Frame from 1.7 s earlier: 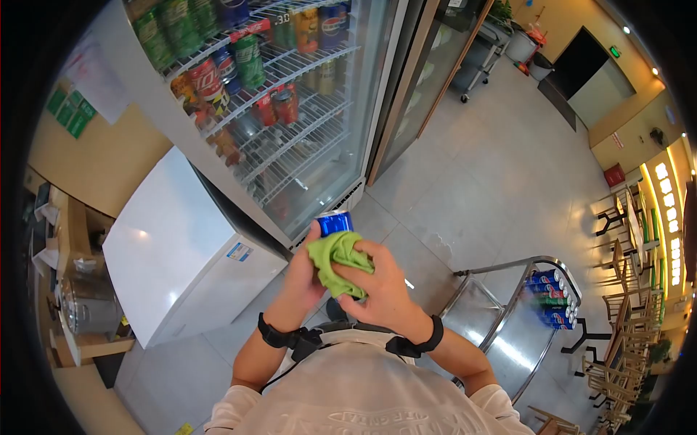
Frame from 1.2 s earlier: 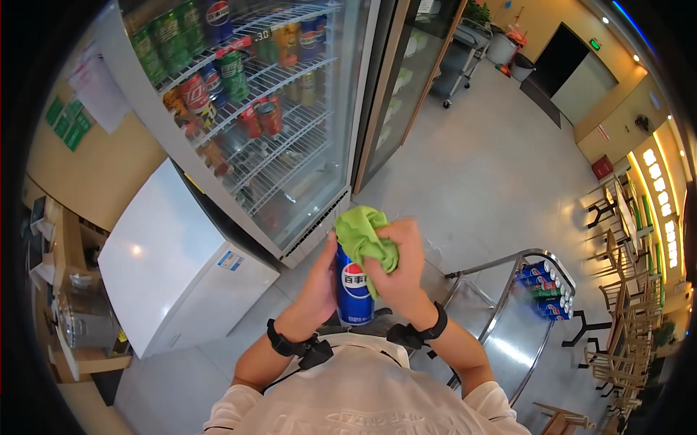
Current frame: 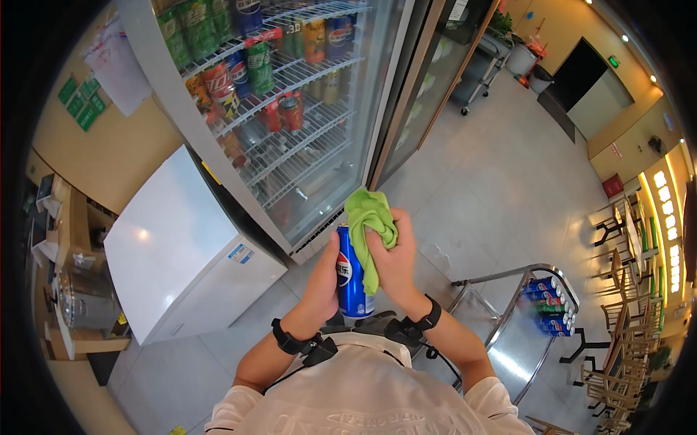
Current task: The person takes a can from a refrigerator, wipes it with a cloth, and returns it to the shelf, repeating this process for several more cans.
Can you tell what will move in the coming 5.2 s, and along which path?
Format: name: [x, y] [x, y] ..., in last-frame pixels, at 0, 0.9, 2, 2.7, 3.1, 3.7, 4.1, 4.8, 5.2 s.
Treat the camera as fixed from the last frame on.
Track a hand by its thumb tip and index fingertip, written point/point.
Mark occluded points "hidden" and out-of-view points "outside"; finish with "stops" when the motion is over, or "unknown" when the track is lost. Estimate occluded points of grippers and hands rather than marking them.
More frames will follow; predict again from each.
blue Pepsi can: [354, 273] [329, 247] [366, 307] [461, 277] [522, 287] [542, 296] [548, 345] [488, 311] [412, 304]
green cloth: [370, 228] [337, 297] [380, 281] [531, 312] [558, 325] [606, 308] [555, 322] [516, 353] [520, 357]
left hand: [333, 233]/[358, 236] [301, 215]/[335, 232] [352, 266]/[364, 255] [455, 252]/[460, 261] [526, 282]/[516, 269] [552, 299]/[537, 274] [539, 353]/[564, 330] [493, 326]/[491, 294] [409, 298]/[403, 275]
right hand: [363, 236]/[378, 220] [347, 307]/[348, 285] [374, 263]/[383, 244] [483, 311]/[495, 303] [516, 306]/[504, 286] [561, 298]/[559, 276] [529, 299]/[514, 304] [511, 349]/[520, 341] [471, 307]/[483, 289]

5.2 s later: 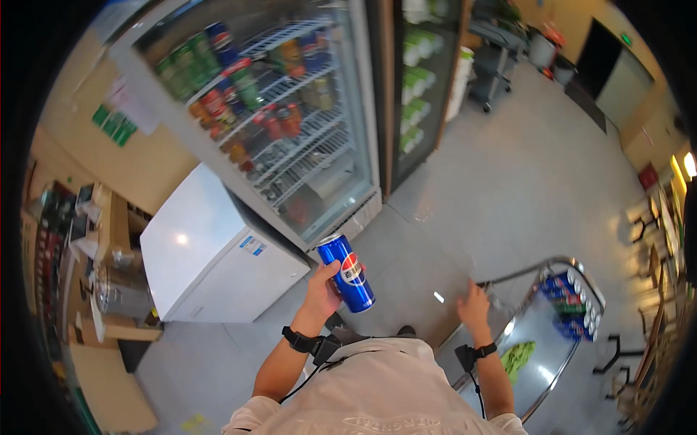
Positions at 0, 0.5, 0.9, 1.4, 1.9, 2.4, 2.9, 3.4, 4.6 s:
blue Pepsi can: [347, 273] [215, 301] [219, 307] [229, 299] [279, 251] [322, 213] [316, 173] [278, 70] hidden
glass refrigerator door: [267, 114] [267, 114] [279, 97] [275, 99] [450, 74] [465, 78] [484, 63] stops
left hand: [336, 263]/[346, 247] [203, 294]/[220, 291] [205, 303]/[220, 298] [218, 291]/[229, 290] [270, 241]/[286, 237] [310, 202]/[315, 196] [307, 168]/[312, 159] [271, 104]/[246, 86] [178, 122]/[161, 140]
right hand: [460, 299]/[474, 279] [235, 225]/[222, 215] [248, 212]/[244, 205] [260, 229]/[257, 221] [397, 268]/[407, 245] [467, 222]/[476, 209] [389, 230]/[385, 212] [292, 102]/[297, 95] [226, 21]/[227, 17]

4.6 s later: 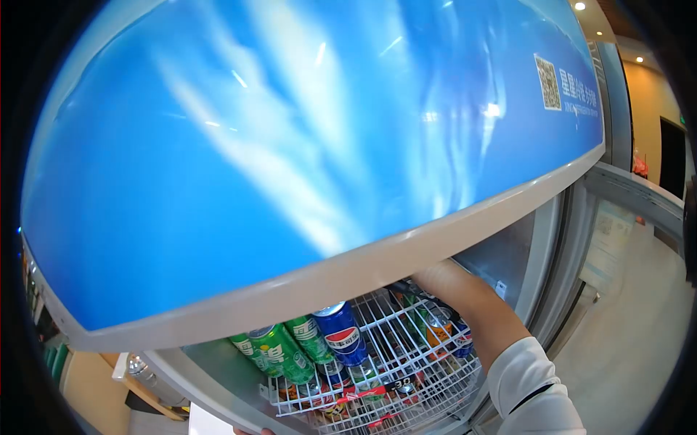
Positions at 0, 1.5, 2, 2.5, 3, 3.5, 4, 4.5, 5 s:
glass refrigerator door: [632, 310] [632, 310] [632, 310] [632, 310] [629, 314] [633, 336] [596, 360] [405, 329] [399, 358]
left hand: [263, 428]/[236, 416] [254, 428]/[230, 419] [256, 427]/[235, 417] outside/[258, 427] outside/[263, 429] outside/[263, 432] outside outside/[269, 431] outside
right hand: [352, 244]/[352, 228] [345, 263]/[339, 245] [357, 263]/[356, 236] outside/[565, 414] unknown

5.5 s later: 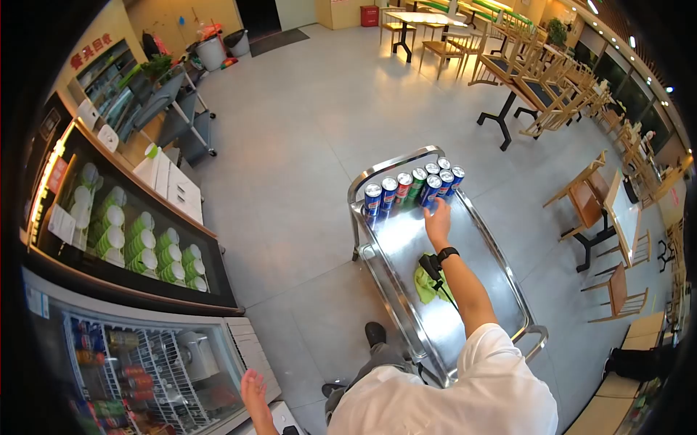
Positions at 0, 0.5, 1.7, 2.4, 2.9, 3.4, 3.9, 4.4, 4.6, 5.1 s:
blue Pepsi can: [430, 191] [432, 194] [328, 327] [264, 366] [219, 425] outside stops
green cloth: [429, 283] [429, 283] [428, 276] [271, 390] outside outside [203, 430] outside [205, 433] outside
left hand: [248, 379]/[248, 370] [270, 366]/[274, 360] [305, 310]/[329, 301] [230, 385]/[250, 372] outside outside outside outside outside outside
right hand: [426, 209]/[437, 199] [427, 189]/[436, 188] [431, 284]/[431, 268] [269, 409]/[255, 398] outside outside outside outside outside outside

